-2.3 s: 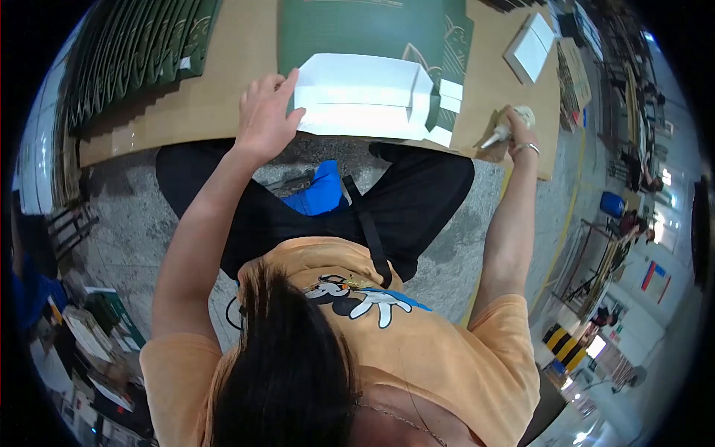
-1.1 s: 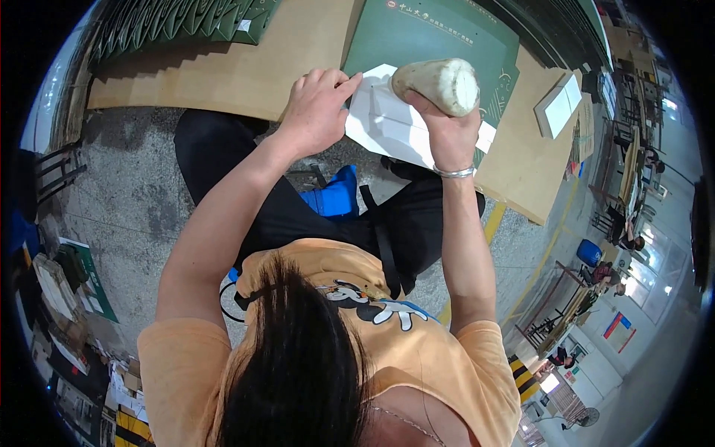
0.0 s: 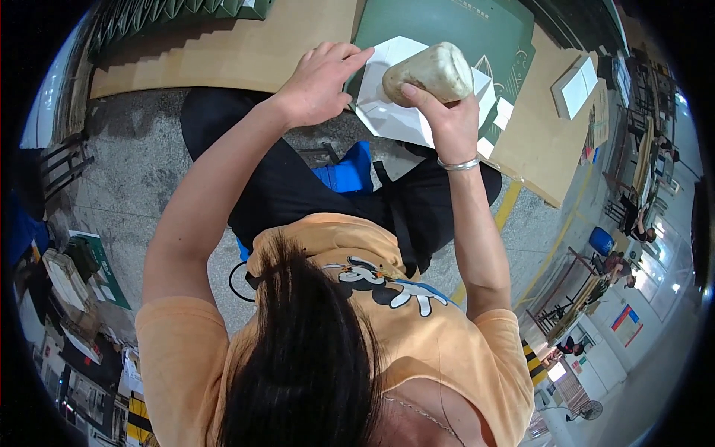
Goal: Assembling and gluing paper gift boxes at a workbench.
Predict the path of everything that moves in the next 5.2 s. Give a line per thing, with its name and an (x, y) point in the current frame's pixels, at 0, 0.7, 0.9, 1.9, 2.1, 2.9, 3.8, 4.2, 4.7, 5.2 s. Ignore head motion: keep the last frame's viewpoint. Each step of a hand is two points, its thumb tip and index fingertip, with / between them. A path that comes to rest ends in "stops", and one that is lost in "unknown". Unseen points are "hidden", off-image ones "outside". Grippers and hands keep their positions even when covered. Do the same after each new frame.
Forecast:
plastic glue squeeze bottle: (428, 76) (443, 102) (453, 108) (504, 145) (511, 149) (519, 150) (548, 117) (544, 114) (561, 151) (542, 152)
green paper gift bag with folded bottom: (436, 36) (437, 51) (439, 55) (433, 59) (435, 58) (435, 59) (437, 51) stops
left hand: (344, 90)/(371, 49) (341, 85)/(371, 46) (340, 86)/(370, 45) (331, 89)/(363, 44) (330, 90)/(363, 44) (333, 89)/(362, 45) (333, 94)/(362, 47) (333, 94)/(363, 48) (339, 79)/(362, 43) (340, 71)/(365, 31)
right hand: (404, 92)/(427, 66) (419, 117)/(439, 91) (430, 121)/(450, 96) (484, 150)/(503, 135) (495, 151)/(511, 139) (505, 149)/(520, 141) (540, 111)/(549, 105) (535, 107)/(542, 100) (571, 150)/(558, 146) (554, 144)/(538, 153)

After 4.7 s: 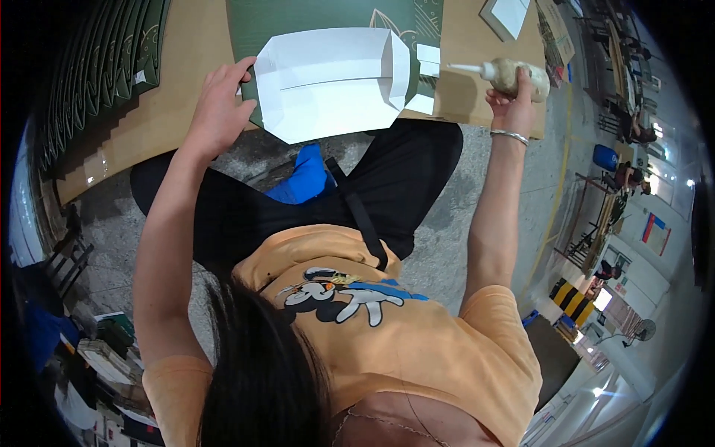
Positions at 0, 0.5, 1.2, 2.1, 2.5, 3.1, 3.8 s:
plastic glue squeeze bottle: (513, 77) (500, 86) stops
green paper gift bag with folded bottom: (326, 34) (329, 34) (329, 41) (327, 40) (335, 32) outside (158, 10)
left hand: (248, 104)/(254, 60) (246, 95)/(251, 48) (256, 110)/(269, 87) (282, 102)/(276, 84) (265, 92)/(272, 71) (152, 57)/(153, 44) (149, 73)/(156, 47)
right hand: (523, 72)/(509, 73) (510, 73)/(497, 89) (421, 86)/(414, 72) (380, 98)/(409, 79) (403, 89)/(442, 65) (288, 14)/outside (162, 59)/(176, 34)

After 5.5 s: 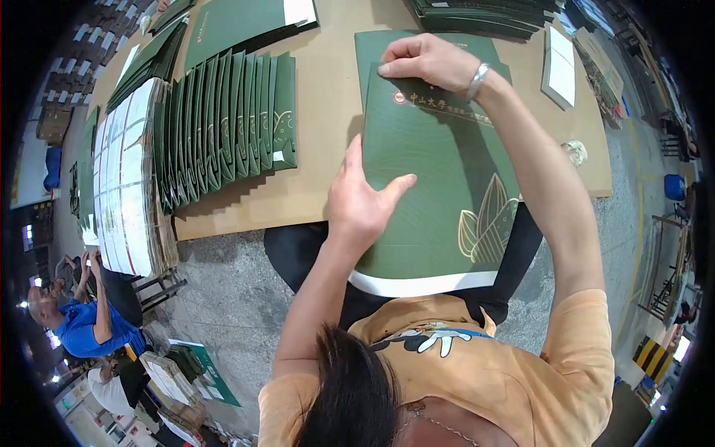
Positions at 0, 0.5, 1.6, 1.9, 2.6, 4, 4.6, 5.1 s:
flat green paper gift bag with white strip: (438, 181) (446, 201) (438, 199) (443, 205) (445, 213) (432, 177) (440, 177) (438, 169)
left hand: (413, 180)/(355, 132) (411, 176)/(373, 150) (423, 183)/(362, 146) (404, 175)/(372, 153) (384, 195)/(370, 192) (416, 230)/(377, 216) (401, 212)/(362, 190) (410, 236)/(367, 216)
right hand: (379, 72)/(382, 75) (382, 106)/(388, 113) (373, 101)/(376, 102) (376, 122)/(369, 115) (378, 124)/(376, 102) (373, 87)/(399, 89) (386, 66)/(409, 79) (383, 59)/(406, 64)

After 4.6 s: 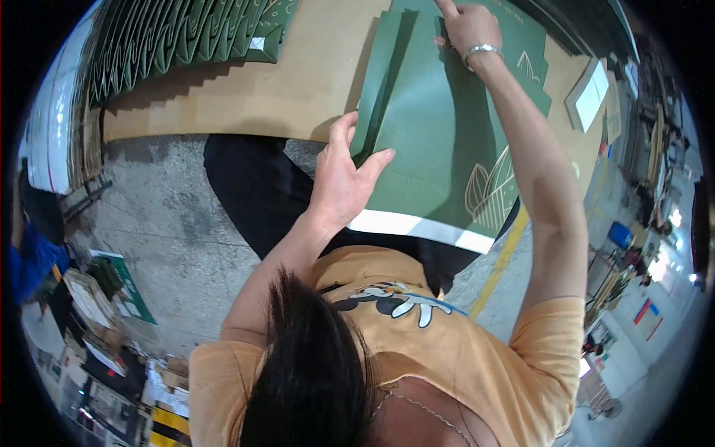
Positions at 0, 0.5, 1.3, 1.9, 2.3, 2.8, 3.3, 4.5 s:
flat green paper gift bag with white strip: (441, 132) (439, 122) (434, 123) (450, 139) (432, 119) (421, 115) (386, 118) (388, 104)
left hand: (388, 154)/(347, 113) (386, 182)/(341, 143) (364, 171)/(351, 160) (368, 115)/(345, 78) (403, 68)/(368, 34) (388, 52)/(355, 15) (349, 49)/(332, 10) (358, 45)/(330, 7)
right hand: outside/(450, 20) outside/(451, 4) outside/(387, 5) (348, 7)/outside outside/(524, 7) (514, 9)/(484, 20) (484, 16)/(463, 50) (434, 126)/(443, 141)

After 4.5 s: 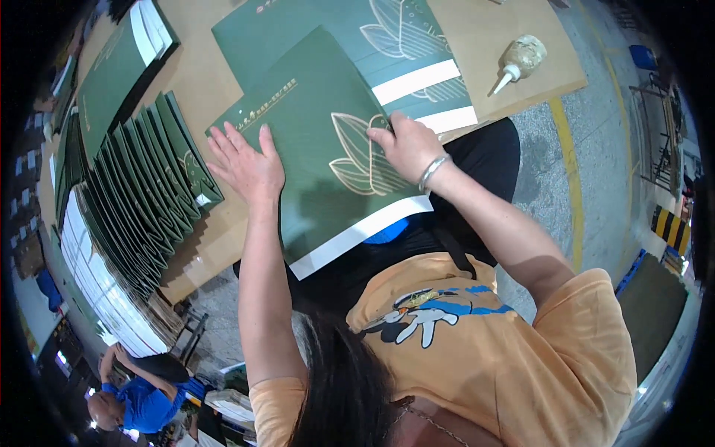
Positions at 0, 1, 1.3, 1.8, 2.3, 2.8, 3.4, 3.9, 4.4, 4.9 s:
flat green paper gift bag with white strip: (322, 151) (316, 162) (315, 174) (318, 168) (316, 157) (325, 146) (334, 142) (324, 155) (321, 156) (317, 163)
left hand: (265, 129)/(223, 124) (253, 139)/(216, 131) (254, 152)/(222, 132) (260, 148)/(223, 133) (265, 140)/(223, 132) (272, 126)/(227, 126) (275, 120)/(230, 120) (264, 125)/(219, 124) (258, 125)/(214, 125) (260, 110)/(223, 108)
right hand: (367, 136)/(392, 135) (313, 39)/(301, 47) (311, 52)/(308, 63) (307, 42)/(309, 58) (315, 49)/(334, 51) (321, 30)/(341, 30) (328, 27)/(348, 21) (366, 104)/(385, 107) (373, 147)/(395, 142) (316, 85)/(325, 78)

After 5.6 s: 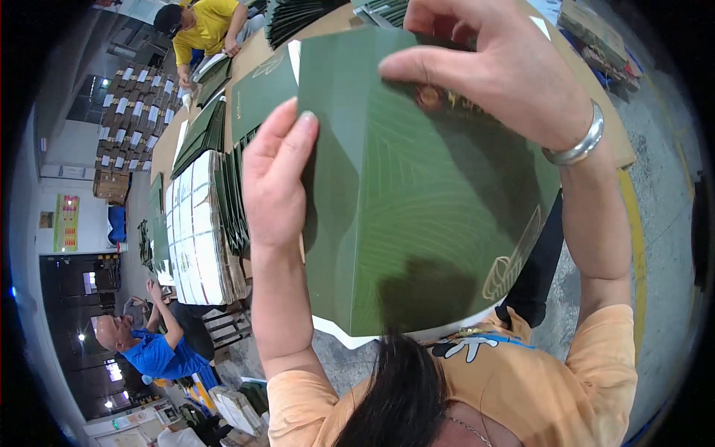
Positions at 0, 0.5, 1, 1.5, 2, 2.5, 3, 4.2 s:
flat green paper gift bag with white strip: (419, 190) (412, 208) (418, 191) (465, 221) (462, 234) (469, 232) (486, 239) (443, 166)
left hand: (309, 123)/(325, 93) (347, 170)/(322, 126) (432, 253)/(387, 212) (442, 238)/(437, 211) (444, 232)/(427, 207) (433, 242)/(435, 233) (432, 274)/(440, 263) (426, 188)/(412, 174)
right hand: (395, 61)/(423, 51) (371, 138)/(387, 117) (452, 249)/(433, 142) (469, 209)/(448, 113) (457, 166)/(475, 153) (474, 97)/(493, 105) (495, 52)/(507, 62) (484, 151)/(490, 153)

